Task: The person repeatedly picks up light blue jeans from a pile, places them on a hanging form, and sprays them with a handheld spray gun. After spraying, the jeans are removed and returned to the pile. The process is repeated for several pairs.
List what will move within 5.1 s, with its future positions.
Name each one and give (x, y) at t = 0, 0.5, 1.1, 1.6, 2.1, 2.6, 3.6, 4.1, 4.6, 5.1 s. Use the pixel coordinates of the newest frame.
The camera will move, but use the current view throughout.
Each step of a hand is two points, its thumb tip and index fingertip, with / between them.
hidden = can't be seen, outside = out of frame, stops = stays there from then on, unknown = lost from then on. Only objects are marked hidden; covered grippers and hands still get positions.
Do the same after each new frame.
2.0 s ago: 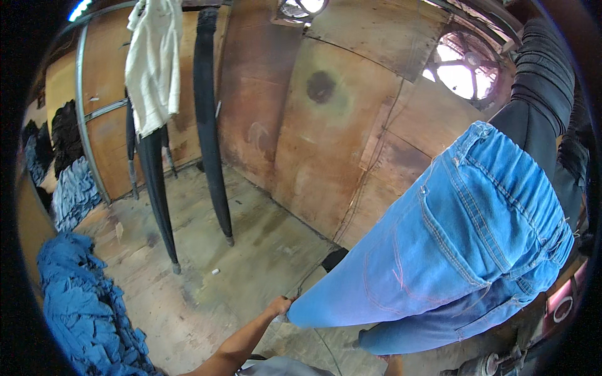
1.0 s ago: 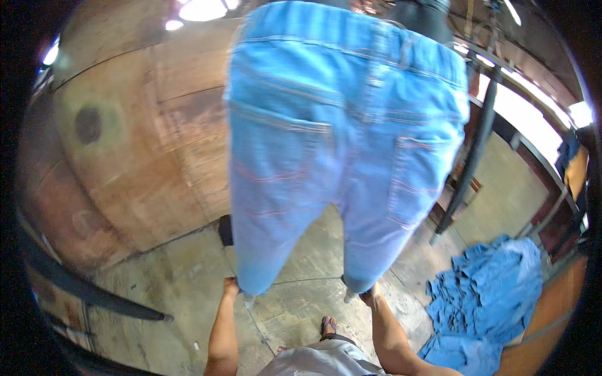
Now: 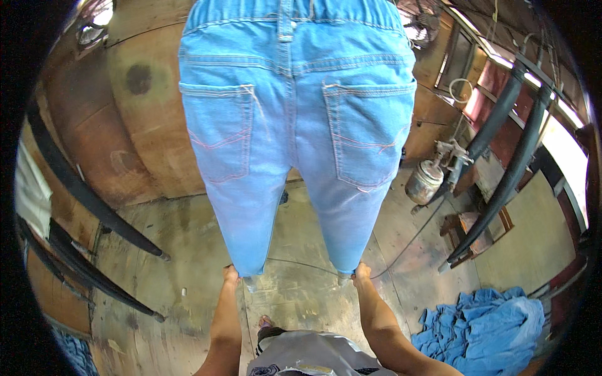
light blue jeans: (293, 132) (291, 129) (296, 141) (300, 134) (333, 98) (371, 119) (434, 262) (305, 328) (247, 355) (267, 360)
left hand: (235, 260)/(239, 263) (234, 267)/(238, 273) (235, 265)/(235, 273) (241, 260)/(242, 267) (245, 245)/(248, 253) (244, 251)/(247, 258) (255, 323)/(260, 331) outside (210, 368)/(207, 373) (245, 355)/(243, 350)
right hand: (358, 254)/(354, 263) (342, 258)/(338, 263) (343, 263)/(339, 268) (346, 257)/(342, 263) (335, 241)/(334, 246) (338, 261)/(338, 262) (333, 335)/(333, 338) (270, 362)/(274, 367) (260, 365)/(270, 369) outside

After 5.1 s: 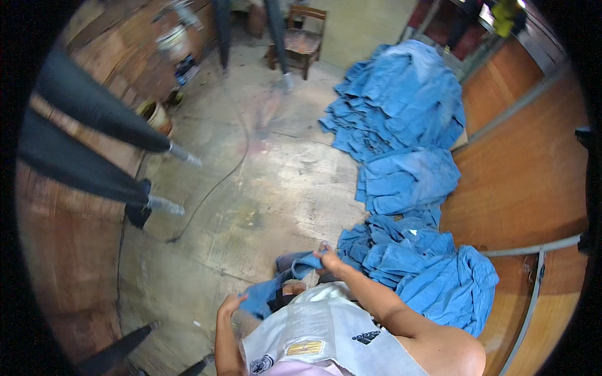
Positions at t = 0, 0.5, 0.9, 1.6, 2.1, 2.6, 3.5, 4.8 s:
light blue jeans: (277, 280) (399, 156) (415, 180) stops
light blue jeans: (447, 287) (447, 287) (447, 287) (459, 298) (466, 271) (374, 242) (243, 265) (271, 238)
left hand: (247, 297)/(245, 296) (350, 157)/(349, 159) (251, 262)/(242, 259) (312, 206)/(311, 209) (323, 245)/(323, 249) (325, 208)/(325, 204) (213, 268)/(198, 245) (267, 255)/(267, 261)
right hand: (314, 250)/(318, 257) (446, 216)/(437, 218) (343, 314)/(341, 321) (439, 318)/(440, 322) (390, 257)/(389, 260) (388, 258)/(387, 258) (239, 247)/(232, 232) (287, 210)/(285, 205)

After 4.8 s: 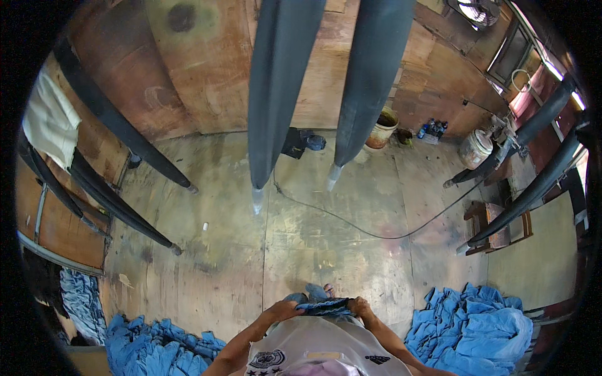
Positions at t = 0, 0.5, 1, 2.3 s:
light blue jeans: (318, 303) (323, 287) (328, 285) (315, 202)
left hand: (305, 313)/(297, 311) (298, 307)/(291, 306) (310, 274)/(305, 277) (275, 163)/(268, 174)
right hand: (348, 307)/(351, 303) (350, 289)/(353, 279) (353, 268)/(355, 271) (370, 176)/(368, 180)

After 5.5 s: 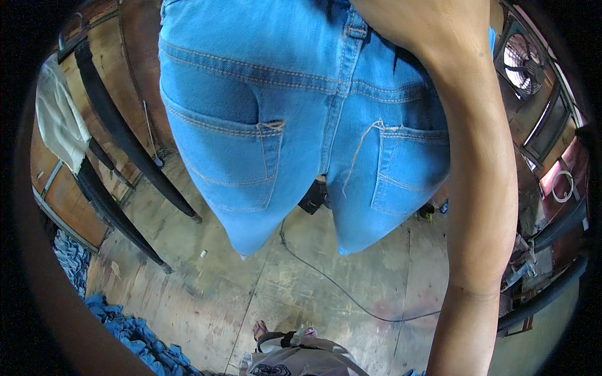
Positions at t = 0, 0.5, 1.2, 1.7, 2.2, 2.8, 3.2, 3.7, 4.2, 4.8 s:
light blue jeans: (306, 122) (275, 157) (335, 227) (303, 251) (326, 143) (313, 149) (264, 147) (323, 200) stops
spray gun with canister: hidden hidden (492, 273) (492, 273) (492, 273) (492, 273) (492, 273) (497, 270) (494, 295) (422, 372)
black two-legged hanging form: hidden hidden (402, 4) (289, 329) (359, 289) (367, 269) (344, 285) (311, 305) stops
right hand: outside outside (477, 276)/(510, 231) (474, 262)/(489, 237) (397, 334)/(399, 331) (401, 346)/(400, 344) (473, 326)/(480, 318) (505, 260)/(510, 252) (525, 256)/(511, 252) (444, 339)/(439, 336)

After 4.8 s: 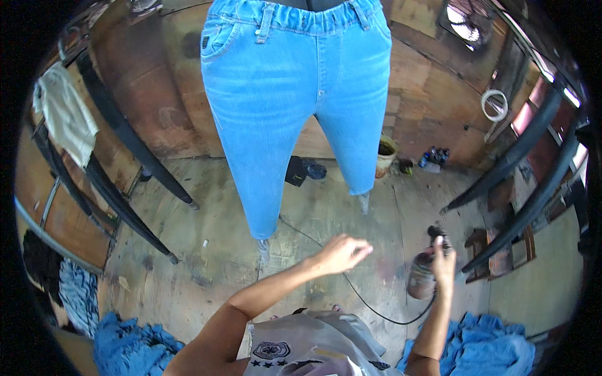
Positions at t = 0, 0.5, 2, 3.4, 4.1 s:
light blue jeans: (301, 99) (301, 99) (301, 104) (304, 99) (310, 143)
spray gun with canister: (428, 265) (339, 281) (367, 251) (304, 289) (367, 276)
black two-legged hanging form: (313, 226) (313, 226) (310, 227) (303, 214) (301, 293)
left hand: (369, 253)/(366, 250) (342, 310)/(343, 314) (268, 1)/outside (286, 10)/outside (364, 7)/outside
right hand: (439, 237)/(434, 240) (356, 268)/(369, 255) (365, 221)/(374, 210) (309, 270)/(314, 256) (377, 257)/(382, 238)

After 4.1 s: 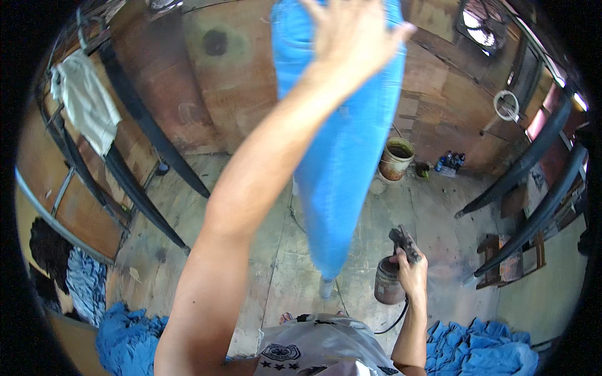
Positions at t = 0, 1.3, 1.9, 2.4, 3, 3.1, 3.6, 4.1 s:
light blue jeans: (343, 141) (350, 86) (344, 93) (332, 94) (328, 109) (327, 110) (324, 90) (339, 89)
spray gun with canister: (393, 269) (427, 214) (404, 193) (377, 198) (360, 210) (350, 227) (378, 183) (349, 281)
black two-legged hanging form: (325, 287) (343, 212) (279, 244) (269, 250) (280, 252) (280, 253) (260, 241) outside
left hand: (405, 20)/outside outside outside outside outside outside outside outside
right hand: (401, 252)/(405, 235) (439, 197)/(440, 182) (415, 185)/(424, 160) (399, 210)/(414, 176) (373, 228)/(388, 188) (360, 228)/(370, 195) (411, 193)/(403, 185) (354, 264)/(352, 261)

